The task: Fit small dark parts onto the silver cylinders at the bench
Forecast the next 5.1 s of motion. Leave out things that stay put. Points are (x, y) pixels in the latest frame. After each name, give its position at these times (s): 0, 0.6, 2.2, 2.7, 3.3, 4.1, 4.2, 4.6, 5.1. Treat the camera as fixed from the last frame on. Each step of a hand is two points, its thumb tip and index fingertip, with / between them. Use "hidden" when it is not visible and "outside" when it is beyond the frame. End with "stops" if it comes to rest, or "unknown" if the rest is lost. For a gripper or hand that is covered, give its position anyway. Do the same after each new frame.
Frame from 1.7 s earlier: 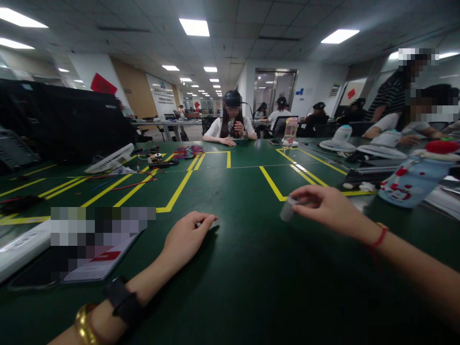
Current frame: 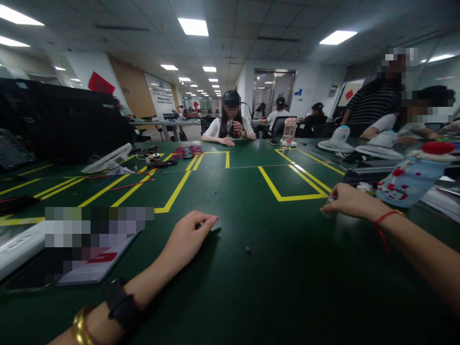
silver metal cylinder: (331, 203) hidden hidden (250, 248) (254, 243) (325, 197) (330, 202) stops
left hand: (216, 217)/(218, 221) (219, 219)/(221, 224) (220, 221)/(222, 225) (220, 221)/(222, 225) (247, 227)/(252, 226) (214, 217)/(216, 217) (215, 217)/(217, 218) (216, 220)/(218, 223) (218, 221)/(220, 226)
right hand: (319, 200)/(329, 189) (305, 199)/(310, 203) unknown

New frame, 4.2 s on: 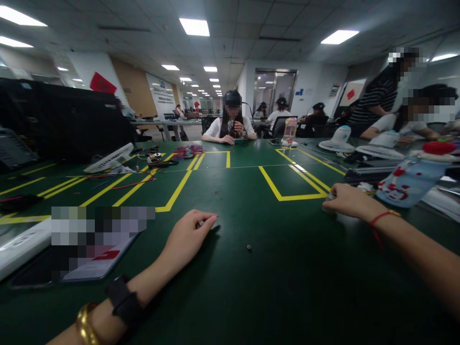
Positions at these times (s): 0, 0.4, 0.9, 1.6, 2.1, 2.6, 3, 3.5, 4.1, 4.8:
silver metal cylinder: (330, 201) (331, 203) (331, 203) (331, 203) (332, 202) (258, 241) (253, 240) (252, 241) (284, 215) (330, 202)
left hand: (215, 216)/(217, 217) (217, 219)/(219, 223) (218, 221)/(220, 225) (219, 221)/(220, 226) (219, 221)/(220, 226) (220, 221)/(220, 225) (244, 229)/(250, 226) (245, 223)/(247, 225) (228, 226)/(229, 222) (216, 220)/(218, 221)
right hand: (322, 202)/(331, 195) (258, 249)/(249, 243) (341, 190)/(344, 196) (332, 190)/(339, 194) (326, 201)/(333, 191) (264, 245)/(248, 222) (254, 253)/(253, 228) (254, 250)/(253, 228) (283, 216)/(282, 202) (257, 242)/(251, 241)

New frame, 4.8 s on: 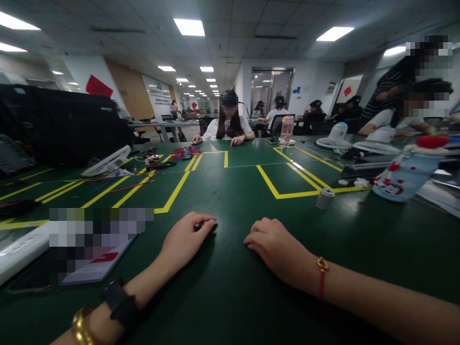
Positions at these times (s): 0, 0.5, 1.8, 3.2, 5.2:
silver metal cylinder: (325, 198) (324, 200) (246, 238) (326, 199) hidden
right hand: (254, 240)/(248, 240) (330, 187)/(332, 191) (251, 249)/(244, 220) (276, 215)/(274, 197) unknown

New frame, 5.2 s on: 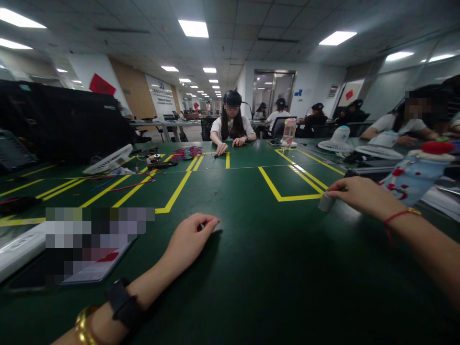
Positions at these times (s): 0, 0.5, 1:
silver metal cylinder: hidden (328, 203) (263, 231)

